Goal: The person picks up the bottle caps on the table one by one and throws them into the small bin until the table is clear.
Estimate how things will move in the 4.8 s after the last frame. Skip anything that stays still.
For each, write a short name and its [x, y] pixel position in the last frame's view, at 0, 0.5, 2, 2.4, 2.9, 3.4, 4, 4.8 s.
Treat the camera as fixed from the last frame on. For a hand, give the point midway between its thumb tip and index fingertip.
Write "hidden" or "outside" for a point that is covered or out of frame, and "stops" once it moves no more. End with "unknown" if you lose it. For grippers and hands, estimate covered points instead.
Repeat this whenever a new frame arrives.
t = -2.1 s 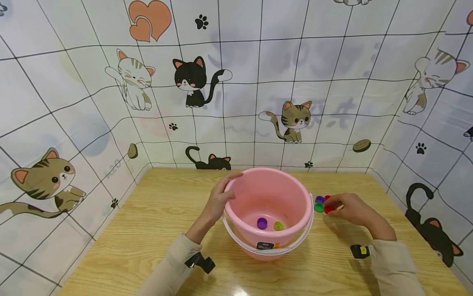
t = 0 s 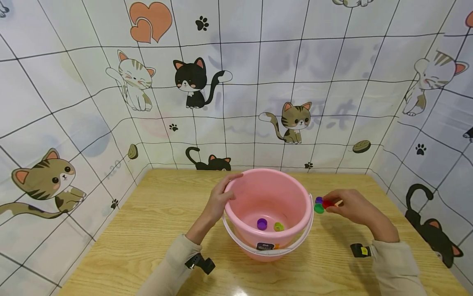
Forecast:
red bottle cap: [327, 204] [327, 203] [325, 200] [322, 197] [320, 193] [319, 188] [315, 180] [308, 173]
right hand: [328, 206] [327, 205] [325, 202] [323, 199] [321, 196] [319, 191] [315, 183] [307, 177]

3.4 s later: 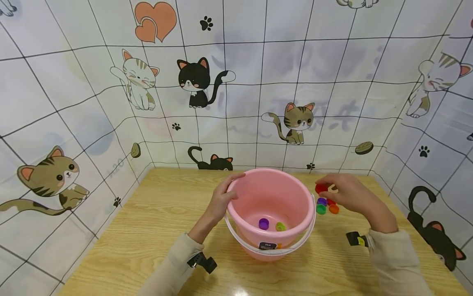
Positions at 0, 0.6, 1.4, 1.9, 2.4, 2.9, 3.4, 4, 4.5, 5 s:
red bottle cap: [321, 188] [318, 181] [311, 173] [302, 169] [293, 167] [286, 165] [280, 166] [277, 166] stops
right hand: [322, 192] [317, 184] [310, 177] [302, 173] [292, 171] [285, 170] [281, 170] [277, 171] stops

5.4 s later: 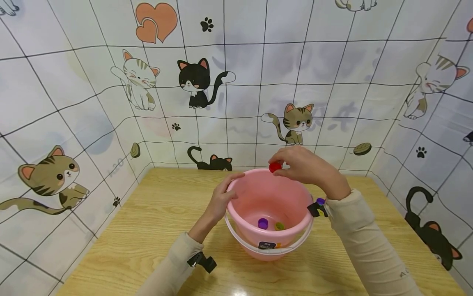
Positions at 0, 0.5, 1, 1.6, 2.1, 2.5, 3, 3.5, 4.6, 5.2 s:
right hand: [275, 172] [275, 172] [274, 172] [274, 172] [277, 172] [296, 174] [315, 183] [324, 194] [331, 203] [332, 206]

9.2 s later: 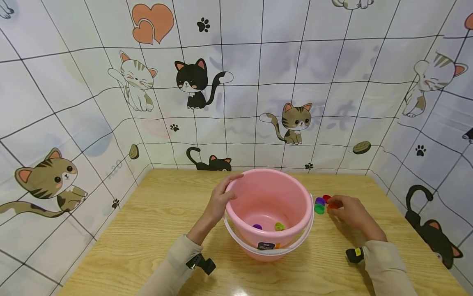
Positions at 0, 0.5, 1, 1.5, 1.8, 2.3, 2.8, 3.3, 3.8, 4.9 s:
orange bottle cap: [333, 206] [333, 204] [333, 202] [332, 201] [331, 199] [330, 198] [330, 196] [329, 195] [328, 193] [321, 181]
right hand: [331, 207] [331, 206] [332, 204] [331, 203] [330, 201] [328, 199] [328, 198] [328, 196] [327, 193] [319, 183]

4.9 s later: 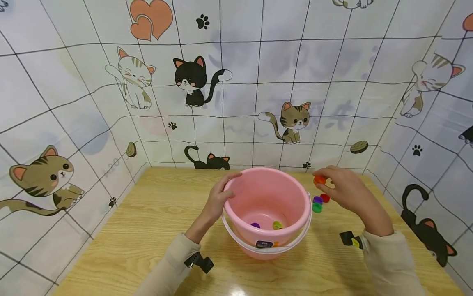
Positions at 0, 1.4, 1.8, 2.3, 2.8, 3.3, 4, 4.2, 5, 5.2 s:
orange bottle cap: [319, 180] [288, 163] [284, 162] [279, 161] [277, 161] [273, 162] [273, 162] [272, 169] [266, 217] [266, 217]
right hand: [317, 182] [287, 166] [283, 164] [278, 163] [276, 162] [272, 163] [271, 164] [271, 164] [272, 165] [278, 164]

